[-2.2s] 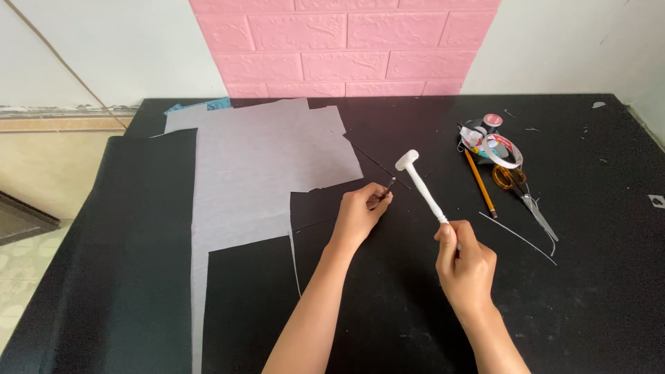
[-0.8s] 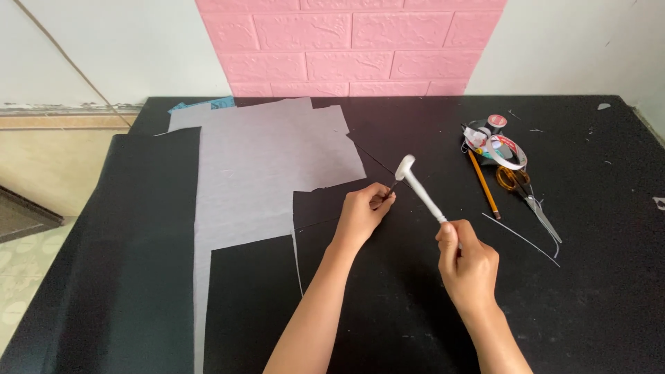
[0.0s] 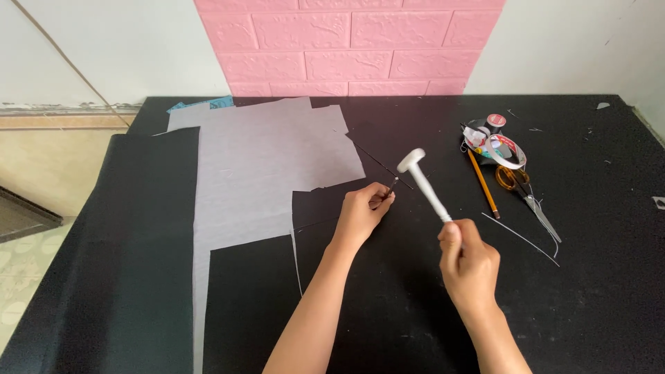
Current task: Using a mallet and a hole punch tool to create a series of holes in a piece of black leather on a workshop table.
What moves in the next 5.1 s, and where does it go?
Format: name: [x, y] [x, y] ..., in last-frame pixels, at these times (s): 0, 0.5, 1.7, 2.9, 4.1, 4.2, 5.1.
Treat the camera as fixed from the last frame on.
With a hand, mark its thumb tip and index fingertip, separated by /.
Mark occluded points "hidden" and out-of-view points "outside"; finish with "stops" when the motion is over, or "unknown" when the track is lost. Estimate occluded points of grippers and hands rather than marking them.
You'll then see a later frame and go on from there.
white mallet: [427, 190] [421, 194] [423, 194] [425, 192] [431, 190] [446, 185] [425, 191]

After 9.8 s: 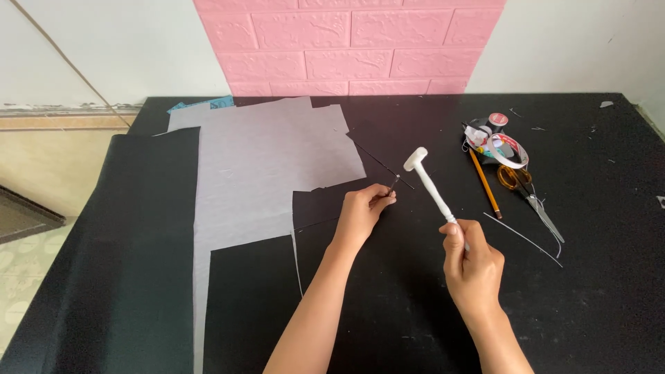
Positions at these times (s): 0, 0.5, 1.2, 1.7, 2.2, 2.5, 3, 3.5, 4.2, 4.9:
white mallet: [433, 190] [425, 192] [422, 193] [434, 191] [429, 210] [423, 219] [398, 203] stops
left hand: [393, 199]/[393, 197] [393, 199]/[393, 197] [393, 199]/[393, 197] [393, 200]/[394, 195] [393, 200]/[393, 196] [392, 200]/[395, 197] [393, 200]/[395, 196] [390, 198]/[392, 198] [364, 190]/[376, 181] [375, 194]/[383, 192]
right hand: [451, 231]/[446, 232] [449, 230]/[444, 230] [447, 229]/[443, 229] [451, 222]/[449, 224] [445, 222]/[450, 233] [432, 236]/[446, 240] [404, 215]/[419, 201] [387, 191]/[394, 195] [389, 188]/[393, 200] [387, 189]/[388, 200]

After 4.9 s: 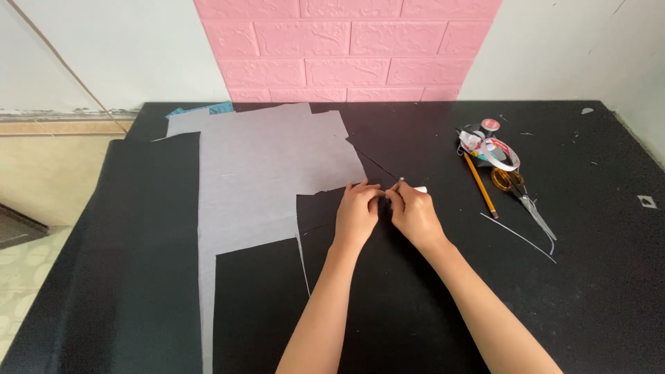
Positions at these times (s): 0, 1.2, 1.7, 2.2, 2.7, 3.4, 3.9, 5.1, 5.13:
white mallet: [423, 192] [423, 192] [423, 192] [423, 192] [423, 192] [460, 208] [501, 176] [486, 187] [478, 188]
left hand: [376, 196]/[384, 194] [383, 199]/[384, 194] [382, 200]/[383, 193] [403, 188]/[404, 178] [395, 188]/[394, 178] [395, 193]/[398, 182] [398, 195]/[400, 186] [401, 199]/[401, 191] [401, 199]/[401, 191]
right hand: [389, 192]/[390, 202] [391, 190]/[397, 200] [390, 191]/[398, 202] [400, 190]/[400, 206] [430, 226]/[446, 219] [452, 234]/[459, 234] [479, 215]/[458, 213] [447, 237]/[445, 238] [445, 237]/[443, 237]

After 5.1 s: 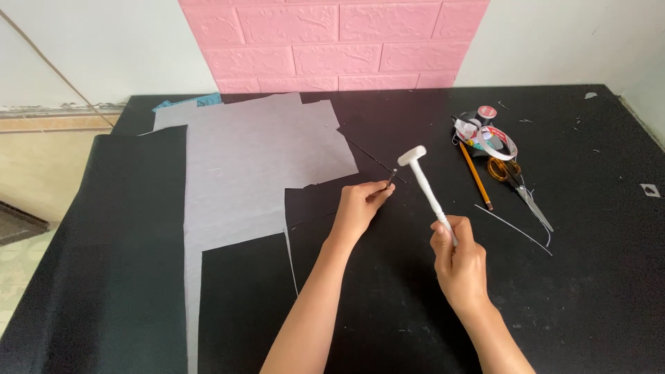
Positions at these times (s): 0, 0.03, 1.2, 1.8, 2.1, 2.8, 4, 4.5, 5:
white mallet: [427, 190] [422, 191] [413, 191] [416, 190] [422, 184] [422, 185] [428, 186] [419, 189] [428, 185]

